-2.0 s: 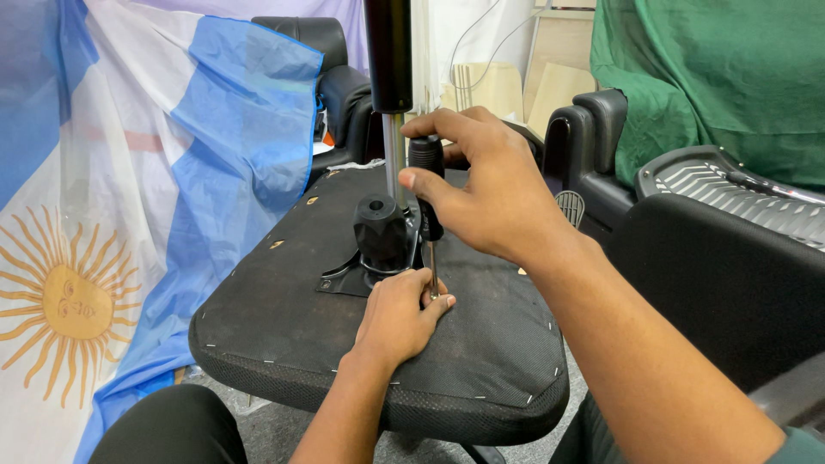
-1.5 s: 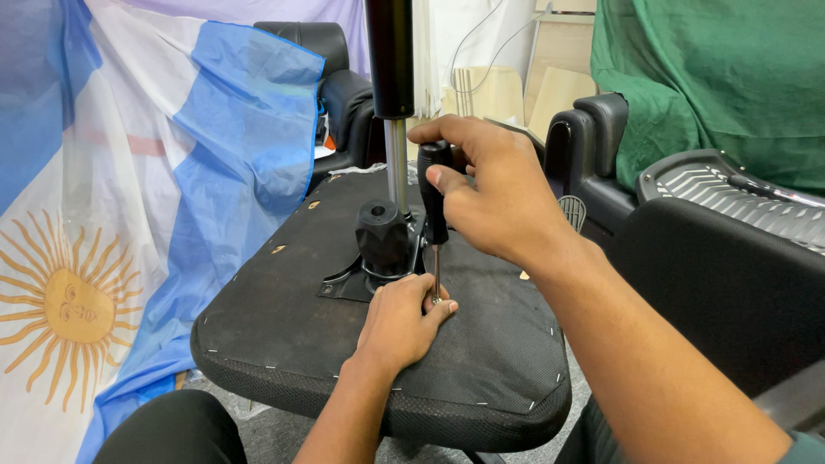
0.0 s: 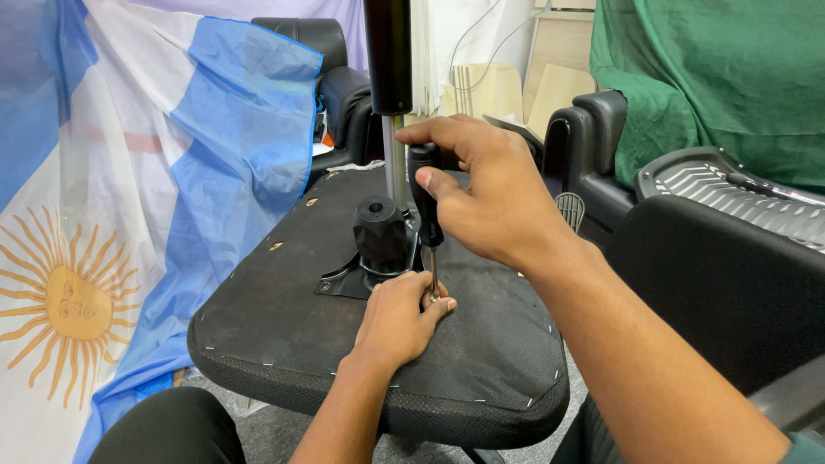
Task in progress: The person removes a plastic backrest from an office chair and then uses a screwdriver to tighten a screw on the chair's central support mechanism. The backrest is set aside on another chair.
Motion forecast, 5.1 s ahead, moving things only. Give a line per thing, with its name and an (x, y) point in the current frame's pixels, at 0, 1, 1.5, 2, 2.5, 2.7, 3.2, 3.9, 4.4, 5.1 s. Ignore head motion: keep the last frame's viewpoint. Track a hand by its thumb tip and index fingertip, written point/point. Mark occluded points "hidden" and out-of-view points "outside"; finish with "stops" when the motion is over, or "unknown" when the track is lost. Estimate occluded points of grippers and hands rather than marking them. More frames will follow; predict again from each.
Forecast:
right hand: (419, 176)/(403, 135) (407, 180)/(408, 135) (416, 173)/(396, 129) (411, 181)/(401, 138) (402, 188)/(399, 143) (411, 173)/(402, 128) (416, 171)/(408, 135) (426, 165)/(414, 127) (411, 176)/(416, 140) (418, 171)/(420, 132)

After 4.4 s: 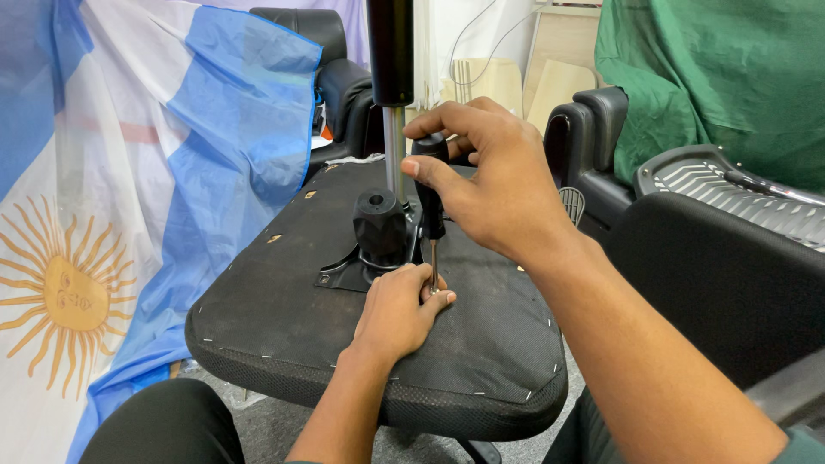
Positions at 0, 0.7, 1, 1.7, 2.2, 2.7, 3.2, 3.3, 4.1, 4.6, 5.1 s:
right hand: (412, 168)/(416, 131) (418, 163)/(421, 123) (418, 165)/(418, 125) (417, 167)/(400, 131) (415, 169)/(415, 134) (417, 157)/(413, 120) (423, 161)/(407, 128) (406, 158)/(404, 117) (420, 158)/(410, 126) (405, 162)/(408, 116) (423, 160)/(411, 126)

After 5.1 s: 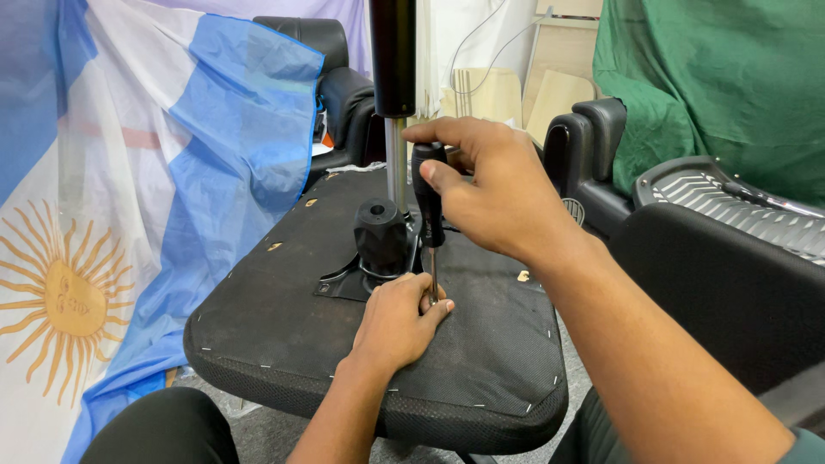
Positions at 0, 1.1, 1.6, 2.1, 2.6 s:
right hand: (425, 170)/(413, 137) (422, 185)/(412, 150) (429, 199)/(422, 152) (440, 180)/(426, 140) (422, 198)/(423, 151)

